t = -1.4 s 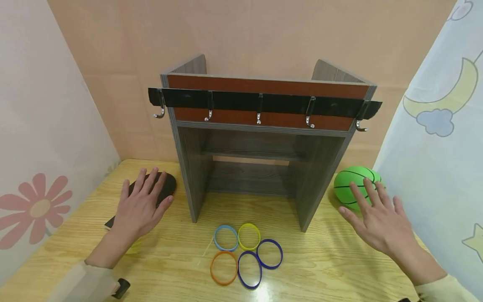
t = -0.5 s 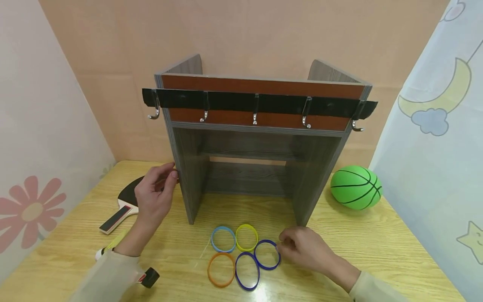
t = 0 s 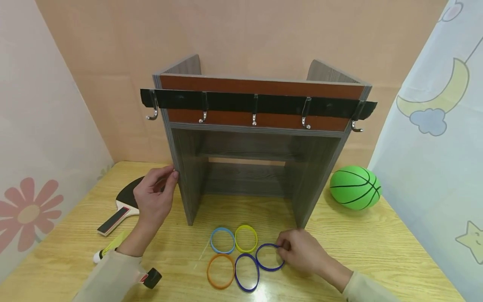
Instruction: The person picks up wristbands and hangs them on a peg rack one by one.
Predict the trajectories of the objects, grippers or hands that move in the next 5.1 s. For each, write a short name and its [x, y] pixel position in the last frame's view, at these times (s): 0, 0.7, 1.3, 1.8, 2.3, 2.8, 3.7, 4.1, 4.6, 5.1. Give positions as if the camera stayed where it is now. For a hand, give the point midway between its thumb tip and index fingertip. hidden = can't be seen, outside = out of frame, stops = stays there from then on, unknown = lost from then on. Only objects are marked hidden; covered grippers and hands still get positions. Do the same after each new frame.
dark blue wristband: [270, 257] [273, 225] [247, 189] [212, 161] [164, 145] [158, 129] [160, 134] stops
right hand: [283, 253] [291, 224] [271, 195] [236, 172] [193, 157] [179, 144] [194, 159] [222, 191] [247, 223] [258, 235]

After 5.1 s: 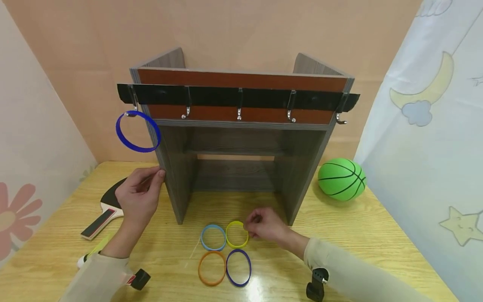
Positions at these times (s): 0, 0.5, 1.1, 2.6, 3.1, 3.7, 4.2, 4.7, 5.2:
yellow wristband: [237, 234] [237, 234] [237, 234] [246, 232] [253, 221] [255, 201] [246, 187] [237, 175] [213, 152]
right hand: [249, 230] [248, 230] [250, 232] [263, 237] [271, 227] [275, 210] [267, 198] [257, 188] [235, 167]

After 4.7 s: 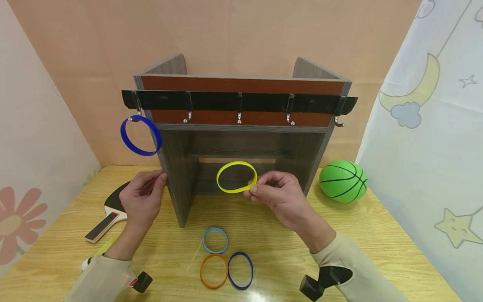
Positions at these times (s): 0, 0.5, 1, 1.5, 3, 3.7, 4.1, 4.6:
yellow wristband: [237, 177] [213, 155] [199, 133] [196, 132] [192, 137] stops
right hand: [258, 190] [235, 169] [222, 149] [218, 148] [247, 202] [255, 238] [254, 251] [254, 256]

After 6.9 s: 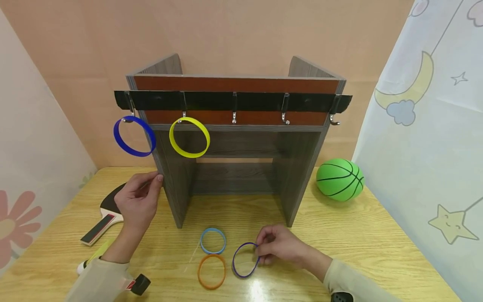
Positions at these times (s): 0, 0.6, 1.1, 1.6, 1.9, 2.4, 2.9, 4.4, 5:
dark blue wristband: [246, 260] [248, 240] [247, 223] [246, 196] [245, 183] [238, 158] [243, 137] [231, 138] [231, 138]
right hand: [260, 255] [267, 241] [268, 229] [269, 207] [268, 197] [261, 176] [263, 158] [253, 171] [244, 205]

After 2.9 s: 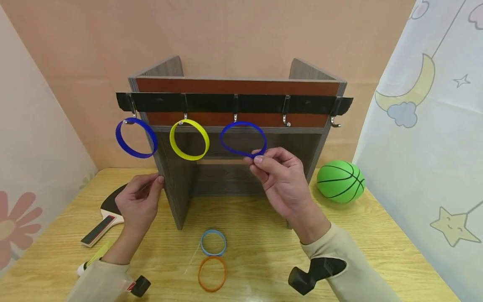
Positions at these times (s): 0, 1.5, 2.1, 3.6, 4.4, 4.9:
dark blue wristband: [244, 139] [233, 139] stops
right hand: [264, 160] [254, 173] [245, 207] [225, 265] [224, 273] [227, 273]

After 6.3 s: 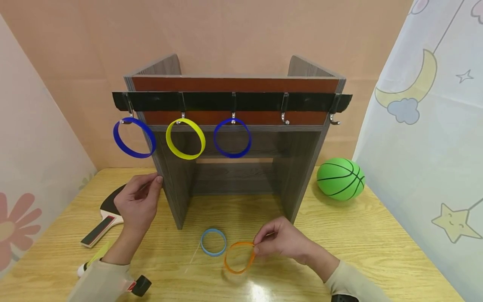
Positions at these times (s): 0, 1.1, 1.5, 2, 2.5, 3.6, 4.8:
orange wristband: [240, 258] [253, 215] [260, 183] [274, 150] [281, 134] stops
right hand: [259, 253] [279, 218] [288, 193] [298, 167] [304, 153] [291, 163] [232, 230]

